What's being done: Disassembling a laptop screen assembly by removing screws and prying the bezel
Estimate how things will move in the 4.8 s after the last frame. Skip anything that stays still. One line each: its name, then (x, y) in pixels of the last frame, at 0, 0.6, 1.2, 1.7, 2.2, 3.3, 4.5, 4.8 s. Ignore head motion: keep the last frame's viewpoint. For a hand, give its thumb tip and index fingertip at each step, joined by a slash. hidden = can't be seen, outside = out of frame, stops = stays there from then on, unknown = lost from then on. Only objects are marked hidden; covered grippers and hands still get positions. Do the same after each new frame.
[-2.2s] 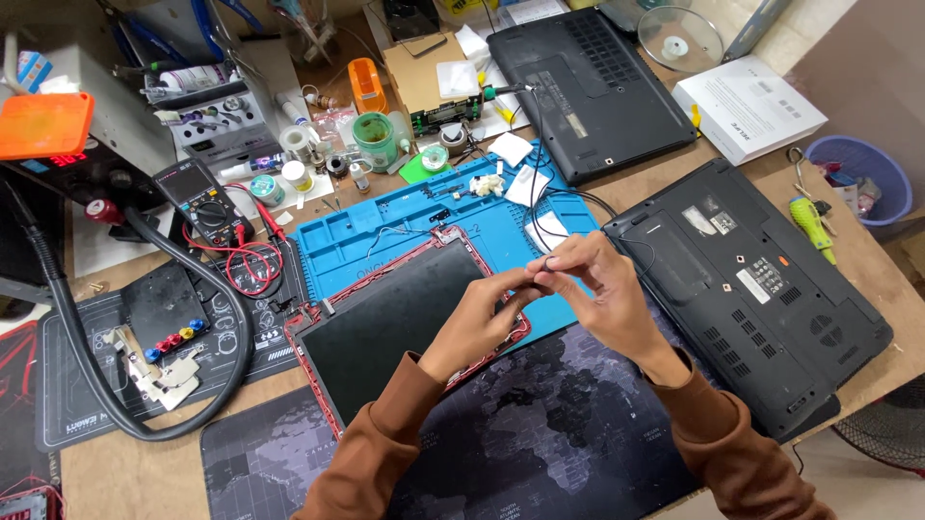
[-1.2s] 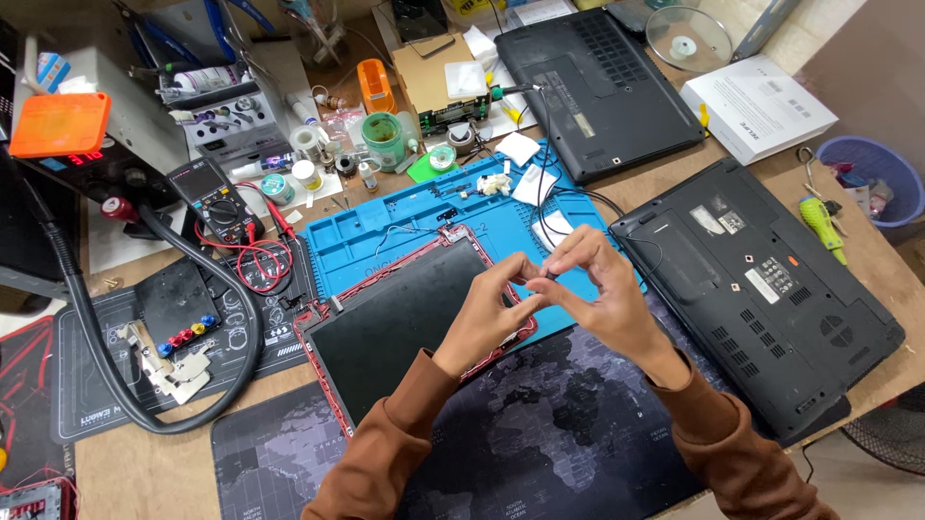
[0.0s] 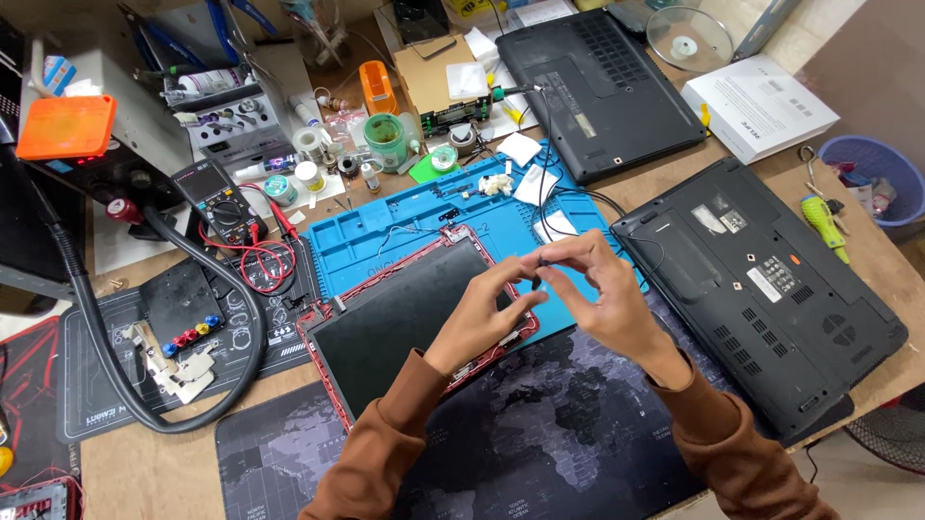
black precision screwdriver with blue cap: (535, 283) (535, 282) (532, 284) (520, 273) (400, 237) (384, 245) (378, 249) (361, 244)
left hand: (547, 296)/(535, 289) (537, 297)/(542, 288) (543, 295)/(533, 286) (525, 292)/(532, 283) (401, 241)/(400, 227) (370, 249)/(370, 234) (362, 252)/(363, 238) (343, 249)/(343, 234)
right hand: (545, 273)/(547, 261) (531, 288)/(542, 263) (537, 279)/(537, 265) (523, 279)/(518, 252) (518, 257)/(518, 231) (480, 253)/(477, 241) (465, 256)/(462, 246) (450, 242)/(449, 235)

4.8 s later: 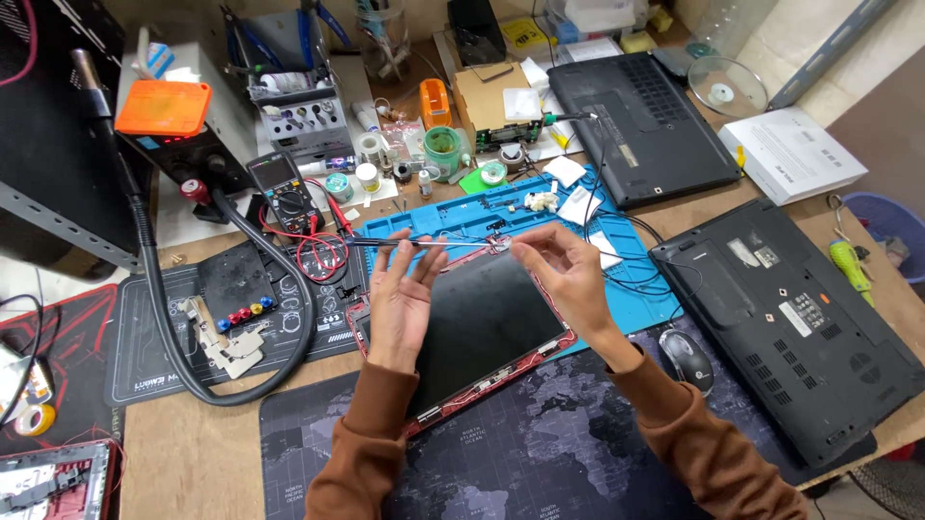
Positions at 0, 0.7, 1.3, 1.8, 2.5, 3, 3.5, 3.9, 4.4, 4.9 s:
black precision screwdriver with blue cap: (419, 243) (345, 228) (324, 227) (321, 227) (310, 227) (320, 227) (317, 227) (303, 227) (289, 237) (321, 280)
left hand: (404, 246)/(403, 233) (322, 232)/(320, 219) (305, 232)/(303, 218) (304, 232)/(302, 218) (295, 231)/(293, 217) (307, 229)/(305, 215) (303, 230)/(303, 216) (291, 231)/(289, 217) (286, 238)/(281, 223) (335, 288)/(335, 269)
right hand: (513, 247)/(512, 240) (455, 210)/(453, 210) (452, 213)/(453, 215) (452, 215)/(454, 214) (453, 210)/(454, 212) (463, 213)/(458, 217) (463, 220)/(455, 219) (464, 219)/(455, 217) (460, 224)/(458, 222) (348, 267)/(336, 211)

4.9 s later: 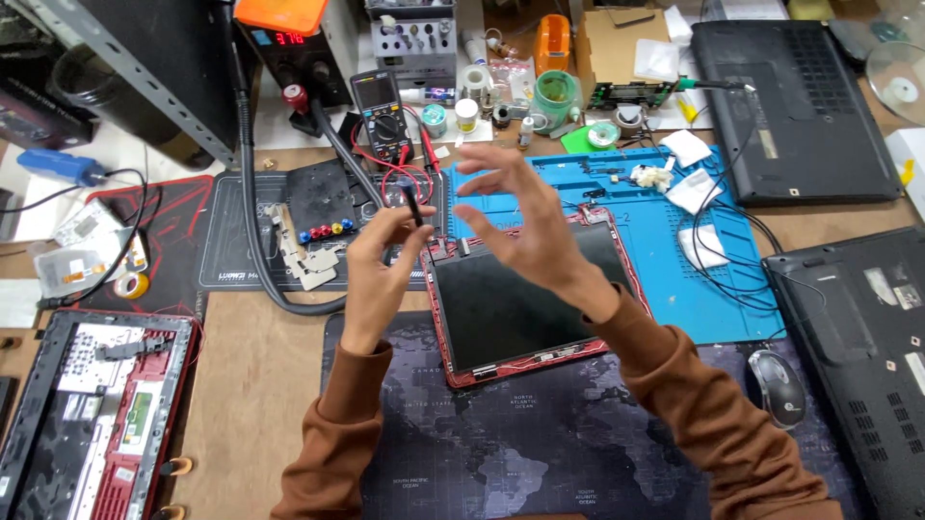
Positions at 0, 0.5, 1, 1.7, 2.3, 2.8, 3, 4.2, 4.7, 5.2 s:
black precision screwdriver with blue cap: (418, 217) (413, 224) (413, 223) (414, 224) (415, 234) (414, 233) stops
left hand: (430, 227)/(434, 207) (428, 234)/(433, 218) (429, 232)/(434, 220) (427, 236)/(433, 227) (404, 247)/(437, 245) (408, 246)/(424, 245) (415, 244)/(428, 241) (419, 235)/(415, 236) (429, 248)/(430, 236) (429, 247)/(428, 240)
right hand: (453, 209)/(457, 145) (417, 224)/(410, 191) (417, 222)/(411, 197) (416, 225)/(411, 199) (405, 232)/(409, 212) (398, 224)/(405, 214) (397, 222)/(399, 211) (393, 228)/(393, 204) (402, 225)/(412, 212) (399, 222)/(406, 207)

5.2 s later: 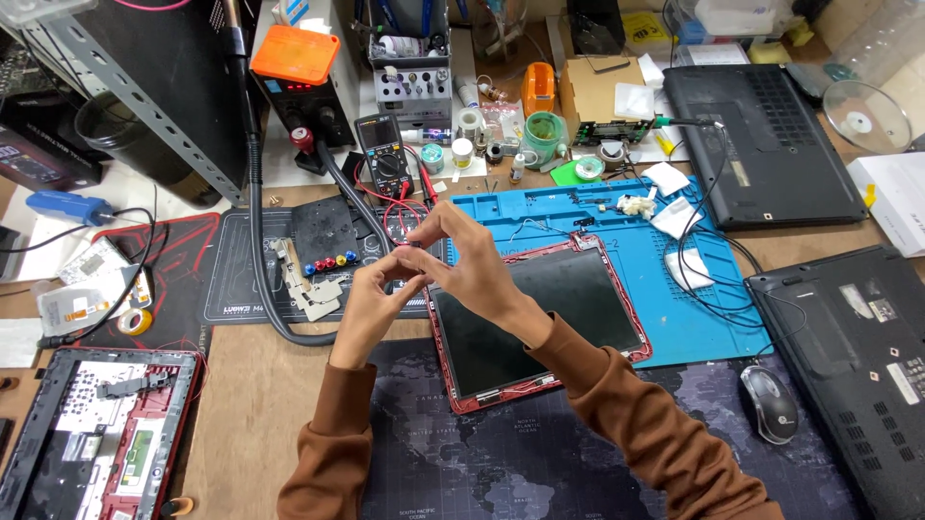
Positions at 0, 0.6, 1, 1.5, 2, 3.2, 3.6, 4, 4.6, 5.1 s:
black precision screwdriver with blue cap: (412, 260) (415, 256) (420, 259) (423, 261) (416, 256) (411, 257) (414, 255) (417, 251) (413, 257) (377, 255)
left hand: (430, 278)/(429, 270) (431, 268)/(439, 255) (442, 272)/(438, 257) (437, 265)/(436, 262) (424, 268)/(430, 265) (431, 273)/(431, 268) (427, 274)/(421, 267) (425, 268)/(429, 267) (422, 272)/(420, 270) (397, 252)/(393, 250)
right hand: (404, 254)/(410, 240) (407, 251)/(405, 234) (412, 259)/(412, 242) (405, 268)/(408, 243) (414, 250)/(409, 227) (408, 254)/(402, 233) (403, 261)/(404, 237) (404, 255)/(404, 227) (410, 263)/(397, 230) (459, 275)/(453, 239)

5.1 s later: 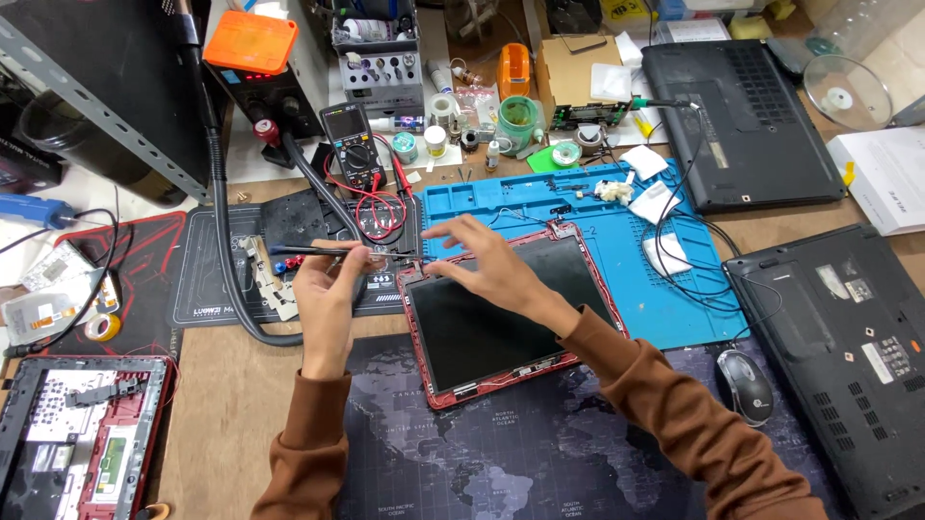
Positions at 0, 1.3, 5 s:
black precision screwdriver with blue cap: (344, 253) (381, 244) (348, 254)
left hand: (365, 249)/(361, 247) (379, 238)/(380, 239) (351, 251)/(348, 254)
right hand: (430, 271)/(423, 234) (526, 186)/(525, 183) unknown

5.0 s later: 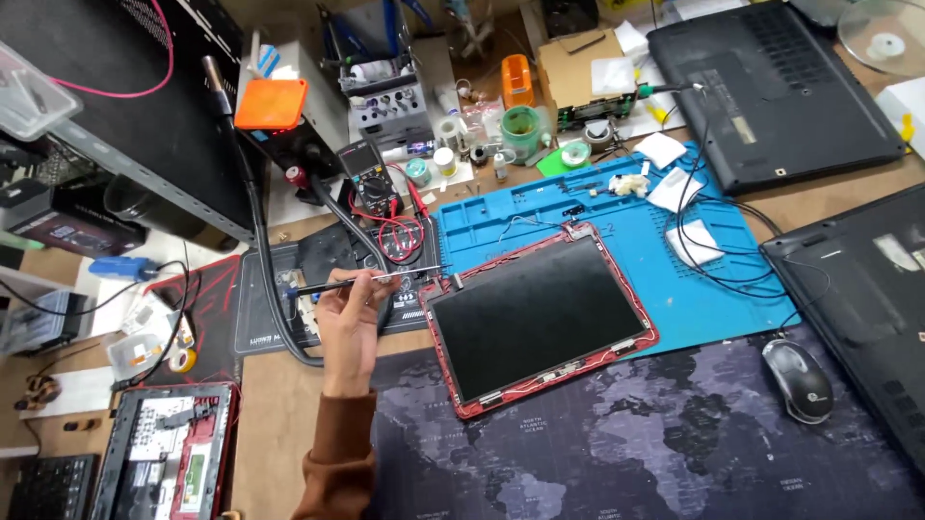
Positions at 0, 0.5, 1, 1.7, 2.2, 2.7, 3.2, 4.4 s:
black precision screwdriver with blue cap: (361, 280) (360, 282) (385, 263) (548, 221) (577, 218) (614, 207) (617, 201) (580, 193)
left hand: (364, 277)/(362, 280) (367, 276)/(366, 280) (400, 259)/(402, 254) (547, 243)/(561, 221) (588, 238)/(596, 217) (624, 220)/(632, 194) (621, 211)/(630, 192) (574, 208)/(595, 188)

